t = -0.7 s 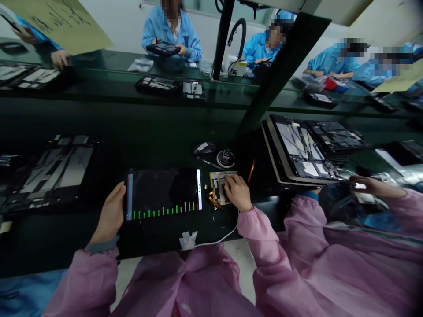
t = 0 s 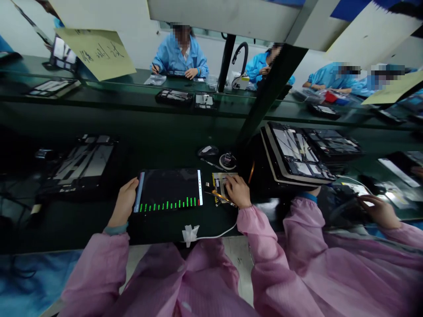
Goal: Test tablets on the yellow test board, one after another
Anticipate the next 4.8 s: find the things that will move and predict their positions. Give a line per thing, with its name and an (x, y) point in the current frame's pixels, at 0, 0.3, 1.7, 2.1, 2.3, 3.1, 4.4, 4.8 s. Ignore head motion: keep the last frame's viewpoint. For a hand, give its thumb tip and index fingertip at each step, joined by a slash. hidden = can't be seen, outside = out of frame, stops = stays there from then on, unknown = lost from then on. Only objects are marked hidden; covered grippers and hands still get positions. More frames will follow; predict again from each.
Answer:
right hand: (228, 182)/(225, 178) (228, 181)/(225, 178) (230, 202)/(228, 205) (229, 205)/(225, 209) (236, 190)/(231, 196) (216, 186)/(219, 184) (214, 195)/(197, 181) (210, 189)/(200, 182)

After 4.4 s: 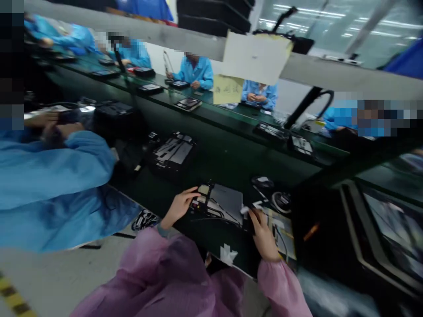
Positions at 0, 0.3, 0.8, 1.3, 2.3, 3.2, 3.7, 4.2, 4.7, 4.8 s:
black tablet: (220, 204) (222, 203) (223, 177) (233, 143) (209, 136) stops
black tablet: (174, 150) (174, 150) (174, 150) (176, 150) (213, 207) (211, 206) (212, 205) (220, 201) (220, 217) (216, 217)
left hand: (193, 196)/(200, 195) (200, 195)/(199, 187) (189, 165)/(192, 158) (152, 159)/(151, 153) (183, 204)/(181, 194) (210, 217)/(210, 194) (192, 220)/(193, 201) (192, 181)/(194, 179) (213, 186)/(213, 184) (207, 188)/(207, 180)
right hand: (259, 233)/(247, 209) (256, 224)/(247, 211) unknown

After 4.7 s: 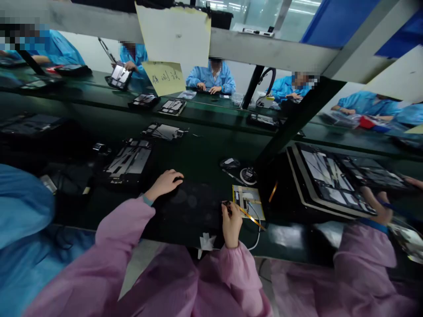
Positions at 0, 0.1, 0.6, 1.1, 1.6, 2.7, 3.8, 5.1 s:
black tablet: (193, 207) (189, 209) (186, 210) (186, 197) stops
left hand: (181, 180)/(182, 178) (175, 184)/(175, 176) (161, 223)/(164, 207) (225, 199)/(229, 197) (230, 198)/(229, 200) (232, 199)/(229, 202) (232, 200)/(230, 203) (216, 226)/(222, 222)
right hand: (224, 203)/(223, 203) (224, 205)/(223, 201) (221, 198)/(219, 196) (238, 201)/(235, 200) (251, 200)/(247, 198) (239, 203)/(234, 200) (237, 206)/(232, 199) (253, 226)/(250, 227)

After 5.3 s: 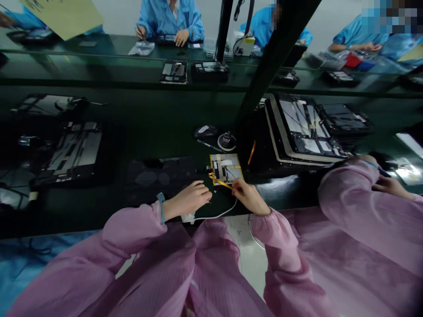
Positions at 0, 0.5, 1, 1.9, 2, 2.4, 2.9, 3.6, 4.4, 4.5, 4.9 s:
left hand: (208, 199)/(208, 201) (216, 180)/(219, 179) (213, 180)/(212, 182) (213, 180)/(213, 179) (212, 180)/(213, 178) (212, 181)/(216, 182) (211, 182)/(212, 181) (211, 182)/(212, 182) stops
right hand: (234, 190)/(231, 189) (230, 179)/(224, 182) (218, 178)/(213, 181) (217, 180)/(212, 183) (217, 179)/(212, 182) (218, 179)/(213, 181) (217, 180)/(213, 183) (218, 182)/(214, 184) (216, 183)/(215, 188) stops

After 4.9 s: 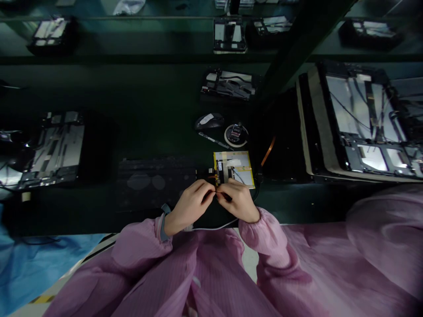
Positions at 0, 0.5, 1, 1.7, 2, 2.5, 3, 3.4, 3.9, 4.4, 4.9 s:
black tablet: (156, 183) (156, 183) (156, 183) (165, 180) (159, 187) (163, 180) (158, 180) (152, 178) (149, 180) (152, 179) (158, 176)
left hand: (212, 192)/(215, 194) (211, 194)/(217, 193) (216, 202)/(219, 203) (128, 190)/(124, 180) (109, 186)/(116, 177) (119, 169)/(132, 167) (106, 169)/(123, 168) (103, 168)/(121, 168) (100, 169)/(121, 167) (102, 169)/(122, 166) (114, 170)/(123, 170)
right hand: (218, 192)/(218, 199) (241, 178)/(233, 174) (236, 165)/(232, 158) (207, 199)/(200, 181) (174, 202)/(164, 186) (173, 214)/(167, 203) (167, 203)/(162, 190) (142, 202)/(132, 192) (149, 208)/(141, 197) (154, 210)/(147, 198) (240, 179)/(240, 177)

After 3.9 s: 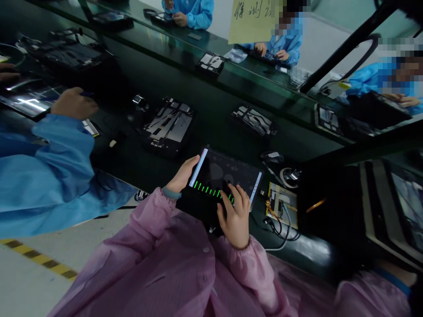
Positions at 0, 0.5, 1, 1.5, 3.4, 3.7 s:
black tablet: (225, 181) (225, 181) (221, 180) (213, 180) (223, 180) (223, 181)
white cable: (283, 246) (283, 246) (275, 253) (272, 248) (265, 247) (266, 248)
right hand: (221, 204)/(219, 192) (221, 208)/(220, 195) (294, 218)/(290, 215) (268, 204)/(268, 205) (259, 196)/(257, 195) (260, 197)/(258, 196)

